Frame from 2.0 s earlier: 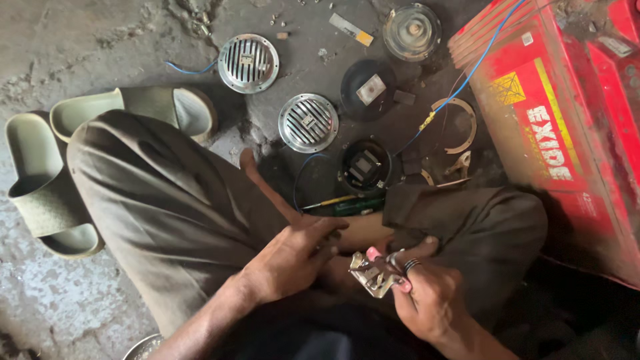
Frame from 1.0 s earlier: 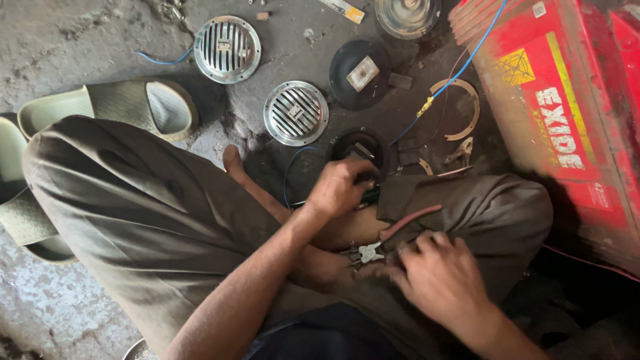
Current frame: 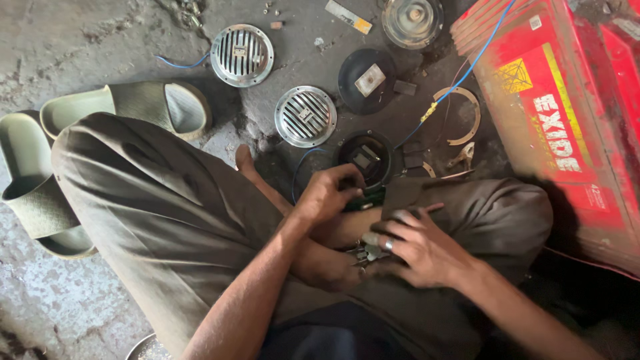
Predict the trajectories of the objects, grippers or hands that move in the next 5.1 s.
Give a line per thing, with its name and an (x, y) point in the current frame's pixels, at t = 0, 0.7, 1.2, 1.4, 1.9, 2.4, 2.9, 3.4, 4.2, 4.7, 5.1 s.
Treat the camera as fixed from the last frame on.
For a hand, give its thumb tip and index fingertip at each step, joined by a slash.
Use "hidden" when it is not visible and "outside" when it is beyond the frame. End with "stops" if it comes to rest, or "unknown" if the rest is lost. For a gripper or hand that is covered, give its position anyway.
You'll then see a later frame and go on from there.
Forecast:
red-handled pliers: (385, 247) (403, 213) (402, 205) (401, 205) (401, 207) (405, 206) (405, 195) stops
small metal horn contact bracket: (361, 257) (370, 203) (369, 197) (369, 198) (369, 201) (373, 197) (377, 179) stops
left hand: (360, 192)/(360, 181) (356, 189)/(356, 182) (357, 189)/(362, 180) (360, 190)/(362, 181) (366, 195)/(372, 184) (366, 187)/(366, 181) (360, 183)/(360, 178) (370, 193)/(371, 177) (363, 183)/(367, 174) (361, 177)/(358, 170) (369, 188)/(372, 177)
right hand: (382, 271)/(371, 238) (408, 232)/(408, 194) (404, 225)/(407, 198) (402, 224)/(407, 198) (401, 224)/(407, 202) (410, 225)/(413, 208) (405, 215)/(414, 201) (404, 211)/(414, 195) (400, 209)/(412, 190) stops

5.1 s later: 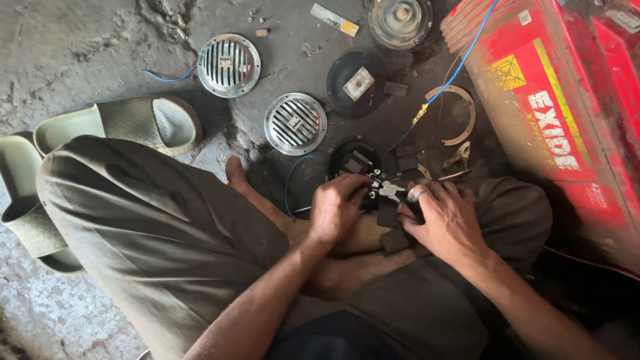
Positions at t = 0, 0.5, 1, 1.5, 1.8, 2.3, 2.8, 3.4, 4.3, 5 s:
red-handled pliers: (402, 195) (402, 196) (403, 193) (402, 193) (401, 190) (411, 198) (410, 200) (409, 203) (402, 213) (399, 205)
left hand: (367, 190)/(369, 180) (368, 191)/(371, 174) (372, 203)/(362, 169) (368, 193)/(358, 172) (368, 192)/(358, 172) (369, 193)/(360, 173) (368, 195)/(359, 175) (366, 196)/(353, 178) (363, 194)/(351, 177) (359, 193)/(348, 175)
right hand: (402, 212)/(412, 189) (402, 212)/(413, 191) (402, 210)/(412, 185) (402, 208)/(411, 183) (397, 217)/(402, 203) (366, 240)/(367, 234) (366, 240)/(357, 217) (357, 226)/(355, 213) (357, 218)/(361, 198) (357, 237)/(353, 220)

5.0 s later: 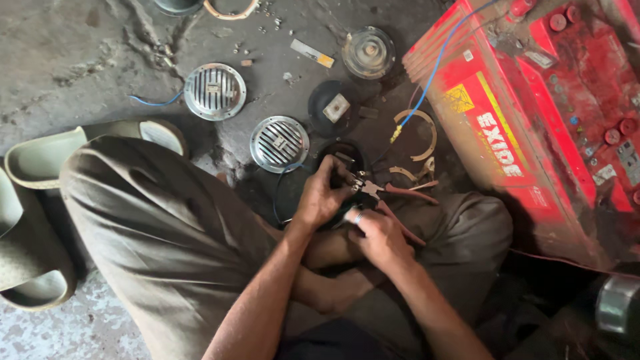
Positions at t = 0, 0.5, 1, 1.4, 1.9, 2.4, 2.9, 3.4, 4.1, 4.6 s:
red-handled pliers: (388, 197) (391, 194) (390, 192) (383, 187) (385, 186) (388, 185) (394, 185) (397, 185) (395, 188) (394, 190)
right hand: (353, 232)/(348, 216) (359, 235)/(338, 224) (369, 247)/(342, 237) (377, 176)/(376, 158) (370, 174)/(368, 145) (372, 171)/(371, 144) (368, 174)/(375, 140) (365, 183)/(368, 145) (369, 185)/(362, 154) (365, 187)/(365, 142)

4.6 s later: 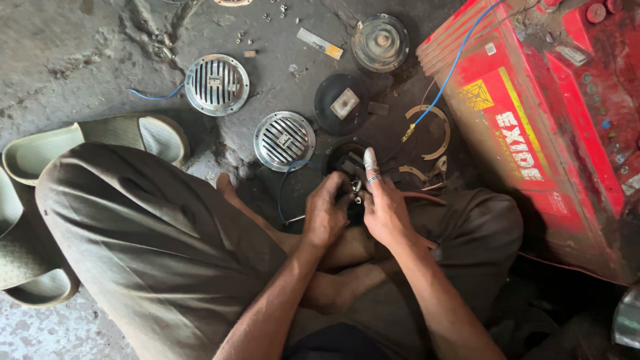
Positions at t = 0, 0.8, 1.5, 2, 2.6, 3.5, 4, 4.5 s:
right hand: (370, 197)/(372, 151) (367, 192)/(391, 147) (364, 199)/(369, 161) (356, 206)/(364, 169) (358, 208)/(364, 180) stops

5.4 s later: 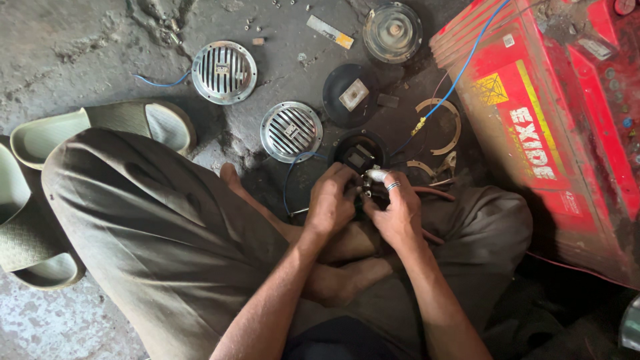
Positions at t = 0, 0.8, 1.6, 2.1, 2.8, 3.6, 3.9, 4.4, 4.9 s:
left hand: (352, 189)/(357, 181) (353, 189)/(355, 181) (355, 200)/(360, 183) (362, 200)/(358, 176) (358, 199)/(354, 186) stops
right hand: (367, 195)/(375, 173) (363, 197)/(374, 171) (359, 203)/(376, 163) (378, 194)/(387, 158) (389, 232)/(411, 179) (392, 232)/(408, 181) (395, 231)/(409, 178) (411, 222)/(402, 191) (419, 222)/(419, 187)

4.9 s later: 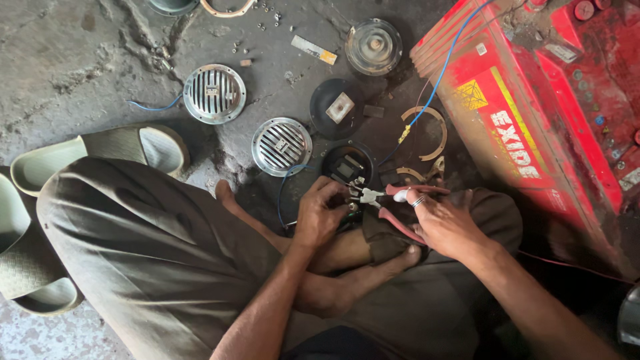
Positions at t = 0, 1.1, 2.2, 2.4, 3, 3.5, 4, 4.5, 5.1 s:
open black horn housing with coil: (347, 167) (347, 167) (352, 154) (359, 153) (357, 155) (357, 161) (357, 167) stops
left hand: (350, 207)/(347, 194) (349, 209)/(349, 193) (358, 201)/(353, 188) (357, 203)/(356, 188) (358, 207)/(358, 188) (358, 208)/(356, 191) stops
right hand: (416, 225)/(412, 191) (429, 201)/(428, 188) (380, 149)/(372, 138) (380, 153)/(379, 123) (386, 170)/(380, 140) (384, 189)/(369, 146) (384, 194)/(376, 146) (387, 192)/(369, 145) (384, 193)/(361, 154)

